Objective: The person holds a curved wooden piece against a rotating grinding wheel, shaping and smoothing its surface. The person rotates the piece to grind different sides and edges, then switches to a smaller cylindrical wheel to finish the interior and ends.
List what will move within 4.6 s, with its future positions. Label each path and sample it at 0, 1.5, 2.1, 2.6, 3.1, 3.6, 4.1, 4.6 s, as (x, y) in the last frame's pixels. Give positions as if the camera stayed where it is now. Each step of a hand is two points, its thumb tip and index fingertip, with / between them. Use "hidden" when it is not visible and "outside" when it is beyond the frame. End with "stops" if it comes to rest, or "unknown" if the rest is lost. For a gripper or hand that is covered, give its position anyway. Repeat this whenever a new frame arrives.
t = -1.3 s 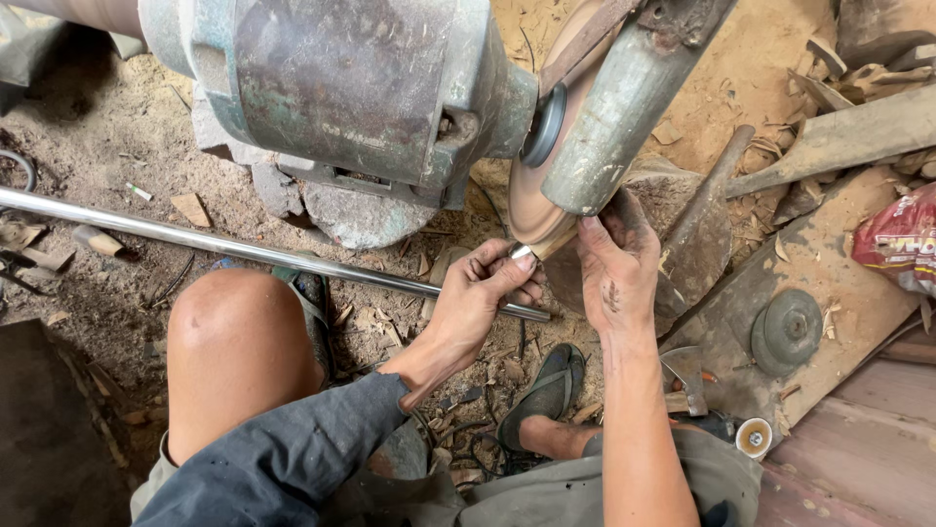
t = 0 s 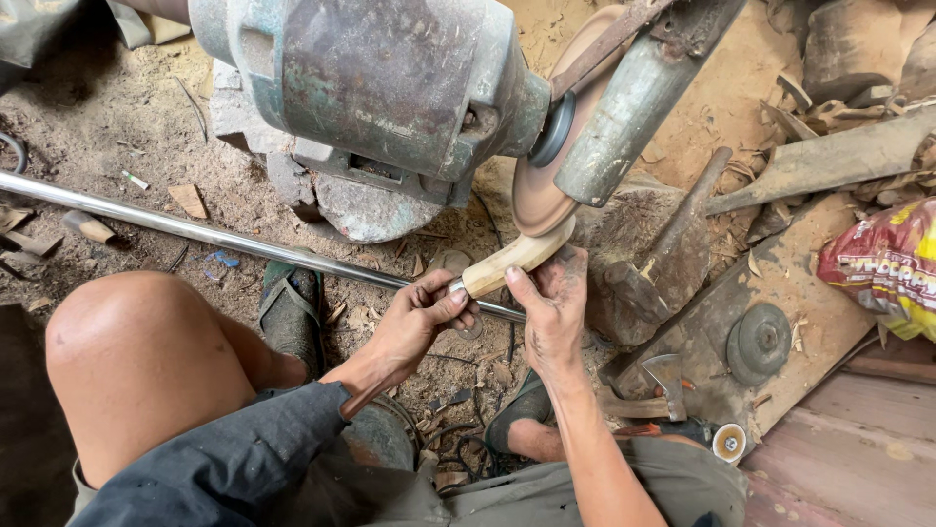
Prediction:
curved wooden handle with metal ferrule: (515, 259) (594, 228) (572, 233) (534, 244) (513, 250) (553, 251) (597, 224) (601, 227)
left hand: (461, 294)/(473, 290) (527, 258)/(534, 256) (505, 261)/(513, 257) (467, 268)/(478, 258) (443, 261)/(456, 256) (485, 277)/(487, 259) (527, 255)/(532, 251) (529, 253)/(533, 253)
right hand: (514, 275)/(543, 245) (593, 239)/(618, 196) (567, 242)/(595, 204) (528, 253)/(559, 220) (504, 262)/(540, 230) (553, 262)/(571, 226) (594, 239)/(615, 197) (593, 235)/(620, 194)

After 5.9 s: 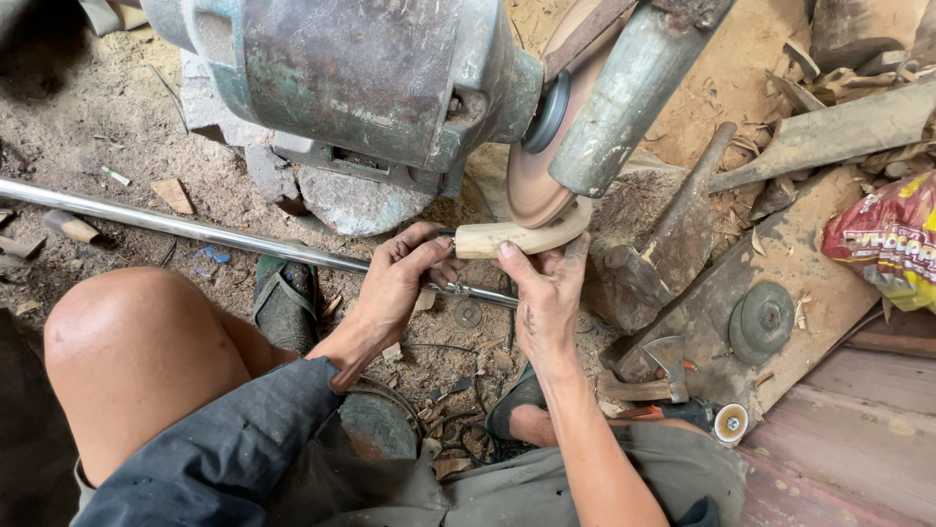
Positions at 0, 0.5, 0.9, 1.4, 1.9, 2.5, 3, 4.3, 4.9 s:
curved wooden handle with metal ferrule: (524, 240) (512, 243) (511, 253) (515, 239) (501, 245) (538, 251) (567, 237) (582, 225) (591, 224)
left hand: (444, 243)/(457, 238) (432, 243)/(444, 233) (430, 250)/(443, 242) (437, 239)/(451, 241) (424, 244)/(434, 244) (465, 261)/(460, 233) (492, 257)/(495, 241) (508, 248)/(513, 249) (520, 244)/(529, 251)
right hand: (510, 249)/(548, 209) (497, 249)/(537, 215) (502, 264)/(544, 228) (512, 250)/(571, 196) (495, 257)/(551, 218) (536, 273)/(556, 227) (567, 249)/(599, 202) (579, 228)/(628, 183) (593, 223)/(635, 182)

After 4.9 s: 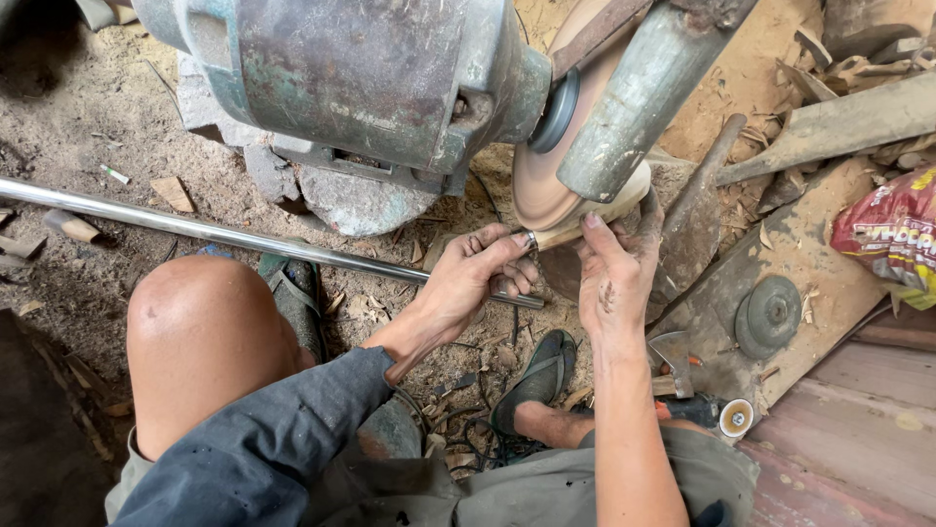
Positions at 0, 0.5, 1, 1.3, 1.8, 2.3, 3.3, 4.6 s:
curved wooden handle with metal ferrule: (589, 218) (577, 220) (517, 238) (541, 264) (567, 270) (569, 266) (593, 217) (500, 239)
left hand: (517, 240)/(527, 246) (505, 244)/(512, 251) (448, 261)/(463, 249) (474, 296)/(466, 254) (492, 308)/(487, 269) (490, 300)/(487, 266) (515, 234)/(523, 233) (423, 232)/(436, 231)
right hand: (592, 217)/(634, 174) (578, 224)/(622, 178) (513, 257)/(573, 201) (547, 282)/(544, 252) (570, 294)/(578, 248) (564, 279)/(587, 243) (596, 234)/(628, 182) (482, 257)/(556, 204)

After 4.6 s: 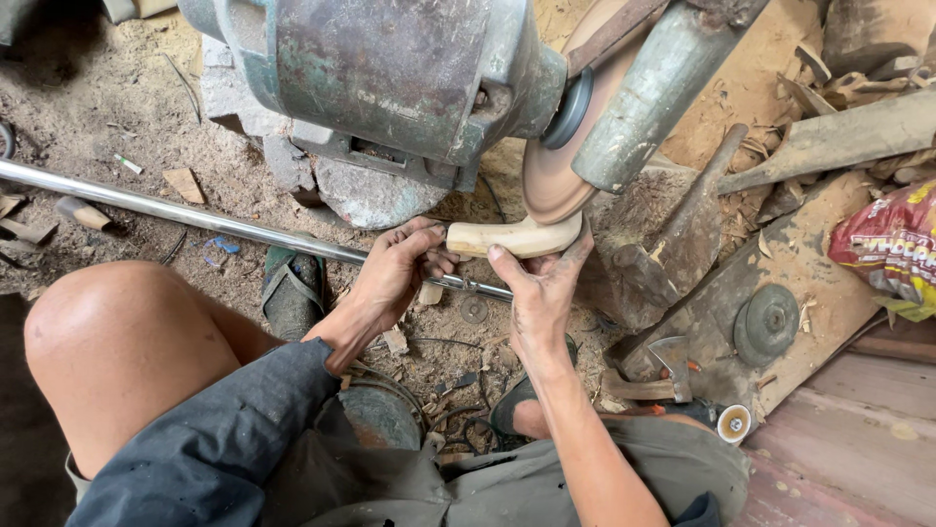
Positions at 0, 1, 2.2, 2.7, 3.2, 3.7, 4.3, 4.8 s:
curved wooden handle with metal ferrule: (513, 239) (602, 221) (521, 234) (525, 249) (572, 233) (592, 224) (574, 228) (530, 236)
left hand: (436, 230)/(449, 230) (523, 238)/(526, 228) (445, 224)/(454, 223) (449, 249)/(452, 230) (504, 254)/(501, 239) (527, 251)/(520, 233) (509, 251)/(506, 234) (461, 249)/(464, 231)
right hand: (496, 254)/(569, 206) (596, 238)/(639, 194) (513, 241)/(554, 203) (517, 264)/(547, 229) (571, 245)/(593, 209) (596, 234)/(616, 195) (578, 232)/(599, 198) (529, 250)/(554, 216)

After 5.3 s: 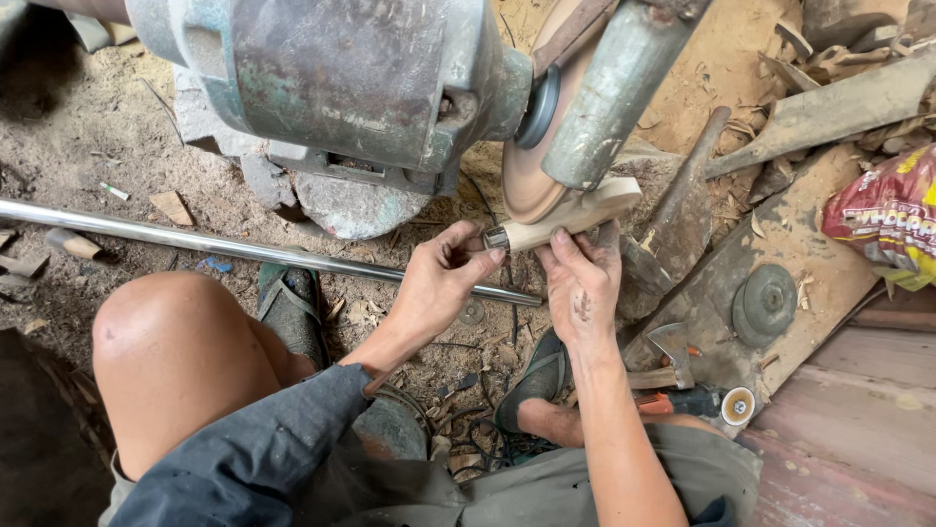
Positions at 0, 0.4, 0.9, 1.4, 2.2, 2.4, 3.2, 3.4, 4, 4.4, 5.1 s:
curved wooden handle with metal ferrule: (566, 218) (586, 208) (572, 211) (530, 226) (521, 237) (556, 225) (550, 225) (517, 230) (498, 231) (508, 242) (495, 231)
left hand: (498, 259)/(492, 239) (517, 245)/(511, 231) (505, 243)/(503, 223) (470, 251)/(469, 233) (453, 266)/(451, 246) (489, 257)/(485, 246) (482, 240)/(485, 235) (452, 243)/(457, 236) (424, 233)/(428, 222) (437, 240)/(442, 230) (437, 225)/(441, 214)
right hand: (560, 236)/(586, 199) (580, 223)/(607, 188) (567, 224)/(588, 193) (530, 232)/(552, 199) (515, 246)/(532, 222) (552, 236)/(569, 205) (548, 230)/(566, 200) (520, 236)/(539, 206) (490, 242)/(504, 220) (531, 248)/(558, 214) (519, 236)/(547, 195)

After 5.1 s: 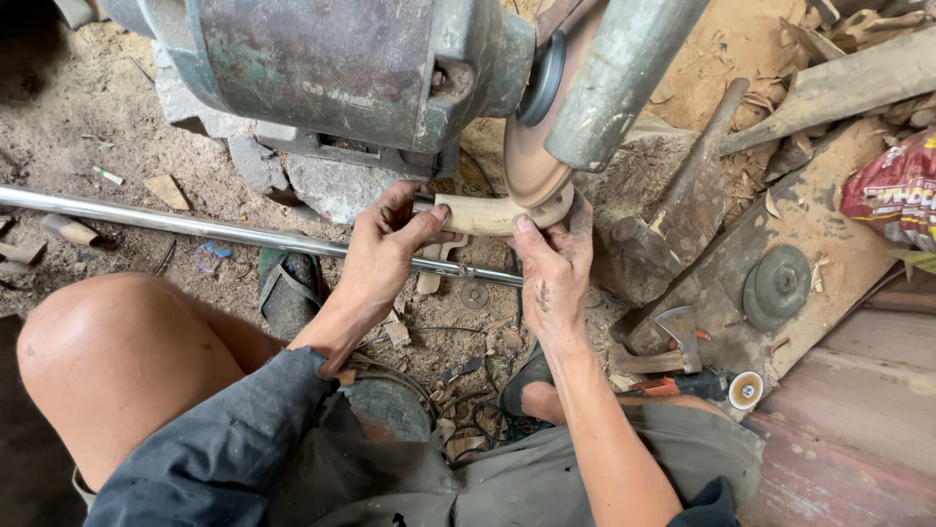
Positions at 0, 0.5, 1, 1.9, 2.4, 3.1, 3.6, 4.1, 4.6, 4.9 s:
left hand: (437, 210)/(442, 199) (455, 236)/(450, 221) (460, 229)/(458, 206) (444, 209)/(439, 192) (459, 214)/(452, 193) (449, 202)/(440, 187) (459, 206)/(452, 192) (452, 198)/(445, 184) (468, 238)/(454, 203) (490, 254)/(479, 213)
right hand: (524, 222)/(554, 179) (547, 230)/(555, 194) (555, 211)/(559, 174) (535, 224)/(545, 185) (549, 219)/(557, 177) (528, 235)/(534, 196) (548, 214)/(554, 177) (539, 221)/(547, 186) (537, 237)/(540, 204) (549, 227)/(555, 184)

